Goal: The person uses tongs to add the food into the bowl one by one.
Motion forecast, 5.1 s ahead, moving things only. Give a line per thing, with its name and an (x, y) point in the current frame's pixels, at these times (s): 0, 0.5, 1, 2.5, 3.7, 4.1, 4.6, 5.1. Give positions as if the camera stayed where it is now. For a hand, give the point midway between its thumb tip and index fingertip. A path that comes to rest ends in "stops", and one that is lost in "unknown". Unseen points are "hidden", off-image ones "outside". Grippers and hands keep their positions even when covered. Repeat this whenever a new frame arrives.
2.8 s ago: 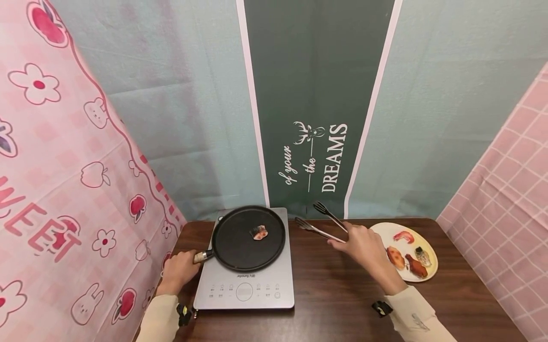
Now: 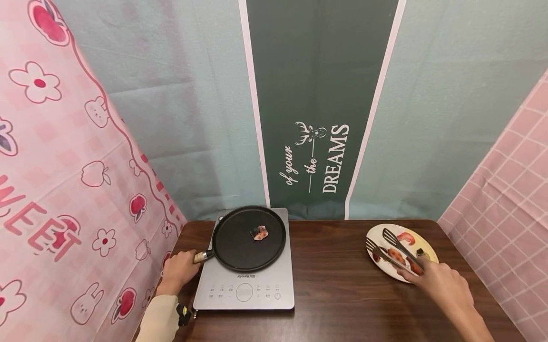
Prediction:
metal tongs: (400, 258) (399, 263) (401, 266) (402, 266) (398, 256) (396, 253) (391, 249) (388, 244)
dark red curved food piece: (377, 256) (377, 256) (377, 255) (379, 252) (376, 240) (373, 236) (369, 232) (366, 227)
right hand: (418, 272) (414, 275) (416, 281) (417, 281) (414, 267) (411, 262) (405, 260) (403, 258)

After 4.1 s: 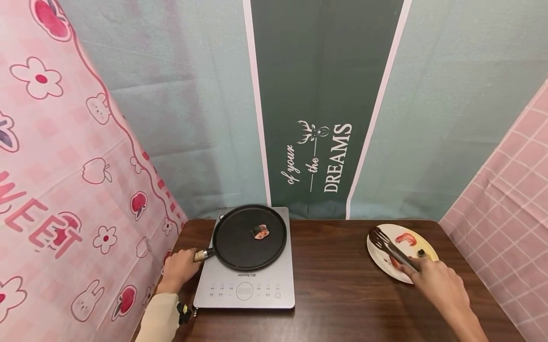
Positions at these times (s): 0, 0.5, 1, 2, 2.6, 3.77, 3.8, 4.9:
metal tongs: (397, 254) (393, 249) (390, 244) (378, 238) (368, 234) (347, 226) (346, 226) (327, 224)
dark red curved food piece: (375, 237) (371, 232) (367, 227) (355, 220) (347, 217) (326, 211) (325, 211) (306, 208)
right hand: (413, 263) (407, 260) (405, 259) (393, 253) (382, 247) (361, 240) (361, 240) (343, 238)

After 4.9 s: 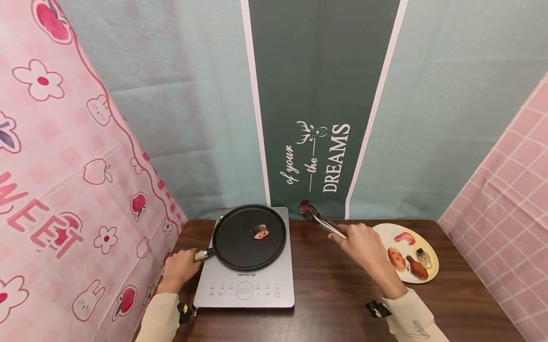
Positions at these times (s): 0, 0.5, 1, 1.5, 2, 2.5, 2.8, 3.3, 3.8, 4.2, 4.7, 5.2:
metal tongs: (326, 223) (317, 224) (309, 227) (302, 232) (297, 235) (295, 239) (294, 240) (292, 240) (291, 241) (290, 242) (293, 242) (302, 242)
dark red curved food piece: (305, 208) (297, 211) (288, 215) (282, 220) (278, 225) (276, 229) stops
right hand: (341, 237) (332, 238) (322, 240) (316, 244) (312, 248) (309, 253) (309, 255) (309, 257) (308, 258) (307, 257) (310, 257) (318, 257)

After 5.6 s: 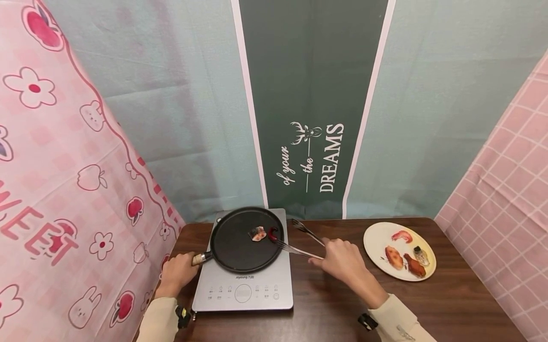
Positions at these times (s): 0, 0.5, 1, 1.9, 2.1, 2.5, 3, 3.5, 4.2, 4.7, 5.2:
metal tongs: (307, 242) (315, 243) (325, 242) (343, 242) (348, 242) (354, 242) (364, 243) (372, 244) (387, 248) (395, 250) (398, 252)
right hand: (324, 257) (334, 259) (343, 259) (361, 261) (366, 262) (373, 260) (381, 258) (393, 266) (405, 262) (413, 269) (419, 271)

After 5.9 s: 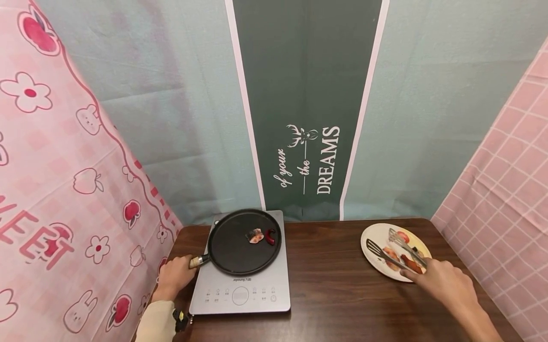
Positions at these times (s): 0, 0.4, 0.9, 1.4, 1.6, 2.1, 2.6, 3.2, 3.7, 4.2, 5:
metal tongs: (401, 256) (403, 258) (405, 261) stops
right hand: (422, 273) (426, 279) (430, 284) (433, 287) (433, 286) (432, 290) (432, 289) (431, 288) (430, 288) (428, 285) (426, 280)

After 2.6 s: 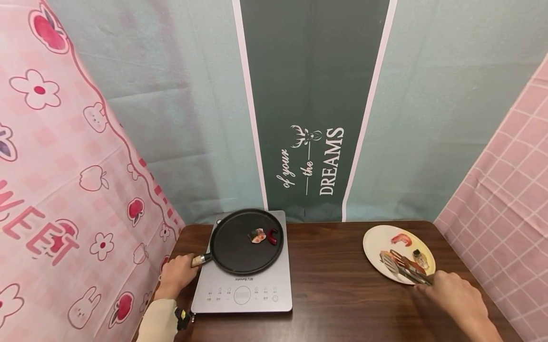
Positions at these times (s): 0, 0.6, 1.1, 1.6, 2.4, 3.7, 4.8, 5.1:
metal tongs: (408, 269) (407, 268) (407, 268) (407, 268) (407, 266) (406, 261) (402, 255) (400, 252)
orange-brown chicken wing: (392, 259) (392, 259) (392, 259) (391, 258) (391, 256) (388, 250) (383, 243) (381, 240)
right hand: (434, 291) (433, 291) (432, 291) (430, 287) (429, 283) (424, 275) (418, 266) (415, 264)

